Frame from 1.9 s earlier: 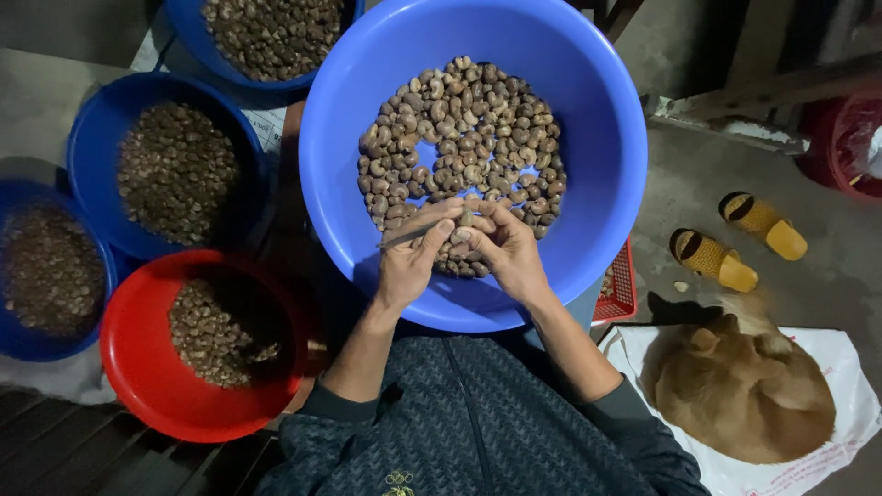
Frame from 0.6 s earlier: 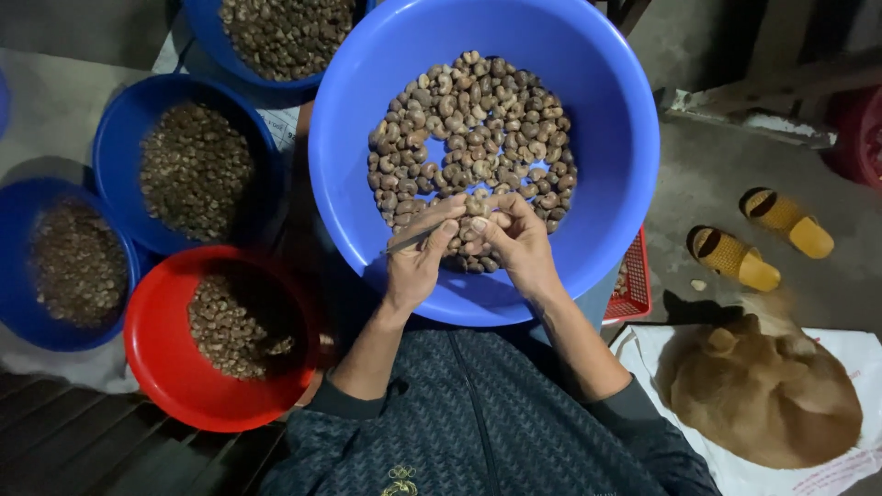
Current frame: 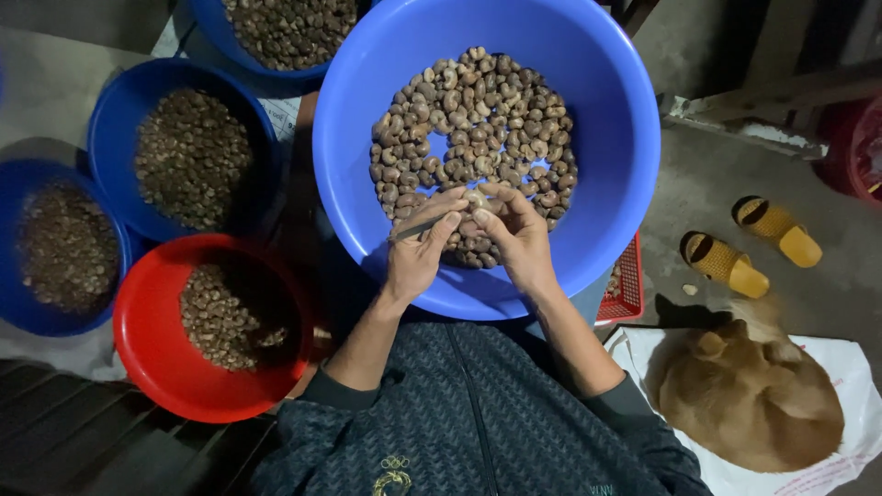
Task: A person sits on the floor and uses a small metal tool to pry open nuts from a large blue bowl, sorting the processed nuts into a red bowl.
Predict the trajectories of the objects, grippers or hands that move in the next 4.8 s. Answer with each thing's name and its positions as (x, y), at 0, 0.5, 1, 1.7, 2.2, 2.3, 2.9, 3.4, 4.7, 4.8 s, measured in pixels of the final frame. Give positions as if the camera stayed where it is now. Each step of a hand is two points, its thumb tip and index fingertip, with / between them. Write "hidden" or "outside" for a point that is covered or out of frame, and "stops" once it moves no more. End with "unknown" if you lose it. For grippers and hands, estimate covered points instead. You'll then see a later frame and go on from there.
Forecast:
right hand: (478, 212)/(481, 187) (473, 227)/(486, 201) (660, 234)/(663, 232) (511, 214)/(508, 195) (498, 228)/(497, 221) (497, 225)/(497, 218) (462, 218)/(469, 193) (458, 232)/(463, 200) (465, 226)/(478, 199) (466, 227)/(479, 202)

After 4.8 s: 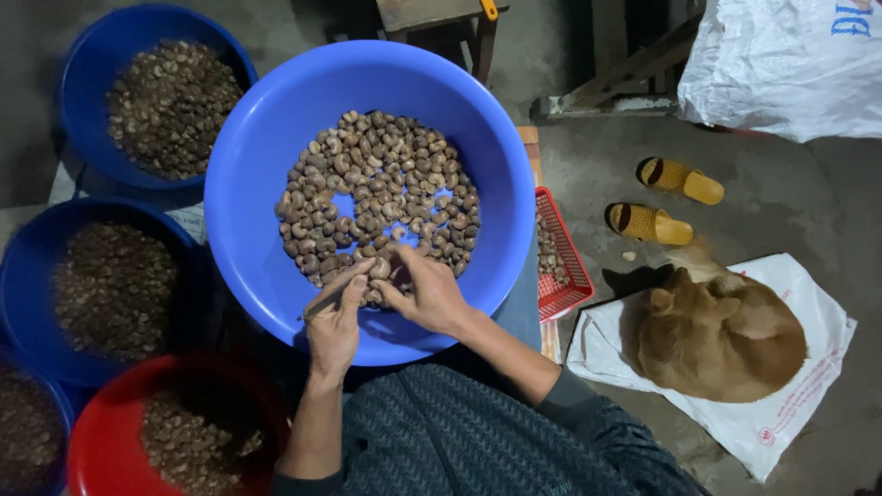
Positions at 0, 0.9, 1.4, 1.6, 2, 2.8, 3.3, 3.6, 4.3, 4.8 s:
brown cashew nut: (379, 267) (385, 257) (386, 261) (384, 264) (427, 258) hidden hidden hidden hidden hidden
brown cashew nut: hidden hidden hidden hidden hidden hidden hidden (422, 235) (377, 272) (379, 271)
right hand: (382, 283)/(387, 256) (395, 263)/(383, 257) (388, 270)/(382, 260) (393, 271)/(383, 263) (437, 256)/(425, 243) (551, 206)/(560, 189) (465, 224)/(459, 214) (436, 247)/(433, 233) (379, 284)/(377, 264) (378, 284)/(379, 260)

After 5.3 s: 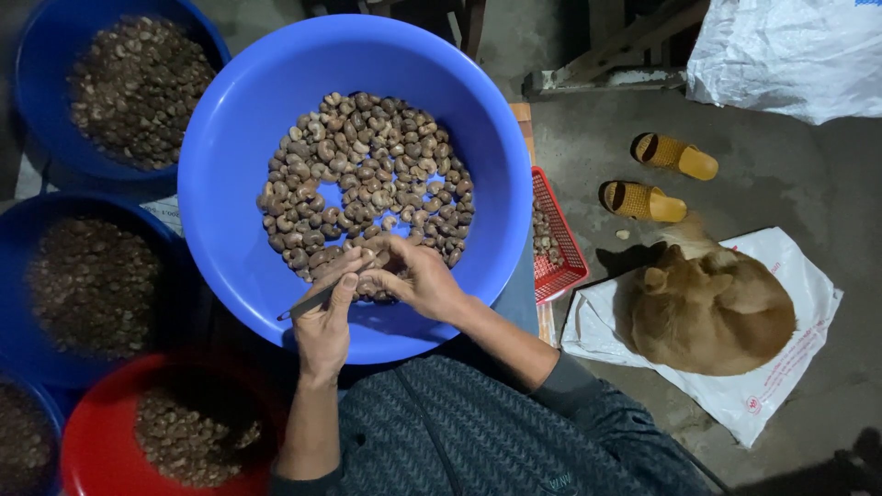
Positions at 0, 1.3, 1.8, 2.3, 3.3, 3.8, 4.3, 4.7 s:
right hand: (365, 272)/(366, 243) (368, 276)/(375, 241) (364, 278)/(364, 248) (557, 211)/(565, 202) (402, 221)/(404, 204) (377, 272)/(364, 254) (362, 285)/(363, 259) (359, 286)/(366, 261)

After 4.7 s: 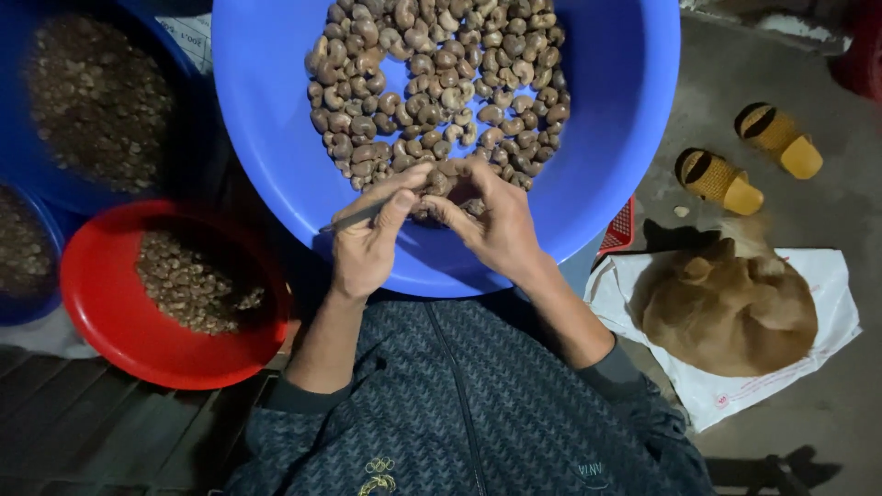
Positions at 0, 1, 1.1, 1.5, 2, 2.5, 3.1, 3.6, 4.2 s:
brown cashew nut: hidden hidden hidden hidden (432, 171) (430, 191) (438, 191) (436, 184) (434, 181)
right hand: (425, 203)/(442, 176) (653, 187)/(683, 175) (674, 175)/(701, 163) (464, 127)/(462, 94) (433, 170)/(432, 157) (434, 191)/(422, 160) (433, 205)/(429, 173) (441, 195)/(429, 172) (437, 197)/(439, 189)

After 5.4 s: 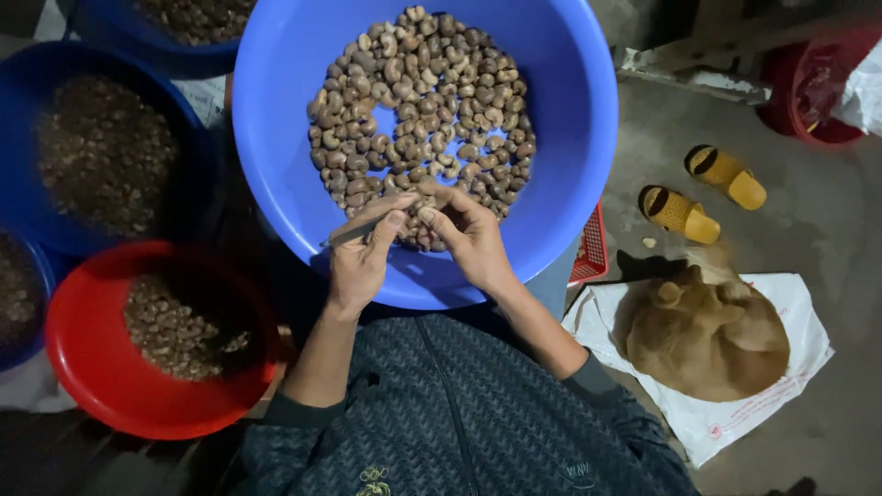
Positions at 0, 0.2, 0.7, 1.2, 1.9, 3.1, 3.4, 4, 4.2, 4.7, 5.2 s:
small metal knife: (357, 231) (355, 228) (360, 221) (363, 220) (361, 228) (353, 234) (350, 233) (349, 234) (354, 235) (351, 233) (339, 238)
brown cashew nut: (425, 204) (453, 196) hidden hidden hidden hidden hidden hidden hidden hidden hidden
right hand: (427, 211)/(422, 195) (457, 196)/(459, 181) (613, 220)/(621, 216) (497, 182)/(496, 163) (433, 205)/(432, 197) (417, 223)/(409, 184) (420, 222)/(411, 184) (413, 224)/(411, 184) (414, 223)/(413, 186) (413, 220)/(413, 182) (407, 227)/(409, 189)

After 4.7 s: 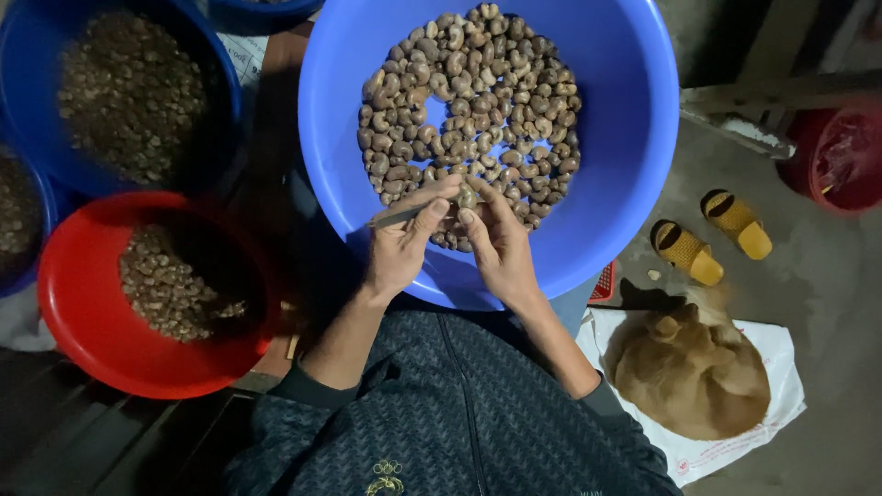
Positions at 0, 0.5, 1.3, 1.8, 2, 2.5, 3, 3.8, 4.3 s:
small metal knife: (401, 216) (389, 219) (426, 225) (425, 222) (424, 224) (424, 222) (430, 226) (430, 228) (427, 234)
brown cashew nut: (467, 197) (462, 198) (489, 200) (668, 215) hidden hidden hidden hidden hidden
left hand: (443, 201)/(461, 189) (436, 203)/(454, 188) (463, 214)/(478, 199) (460, 208)/(475, 198) (462, 207)/(474, 194) (459, 204)/(474, 191) (470, 210)/(481, 195) (478, 222)/(490, 209) (471, 224)/(482, 208)
right hand: (466, 213)/(471, 176) (457, 219)/(465, 181) (492, 210)/(480, 181) (666, 218)/(672, 209) (647, 239)/(663, 229) (475, 221)/(479, 203) (474, 215)/(470, 201) (482, 225)/(494, 190) (472, 238)/(483, 205)

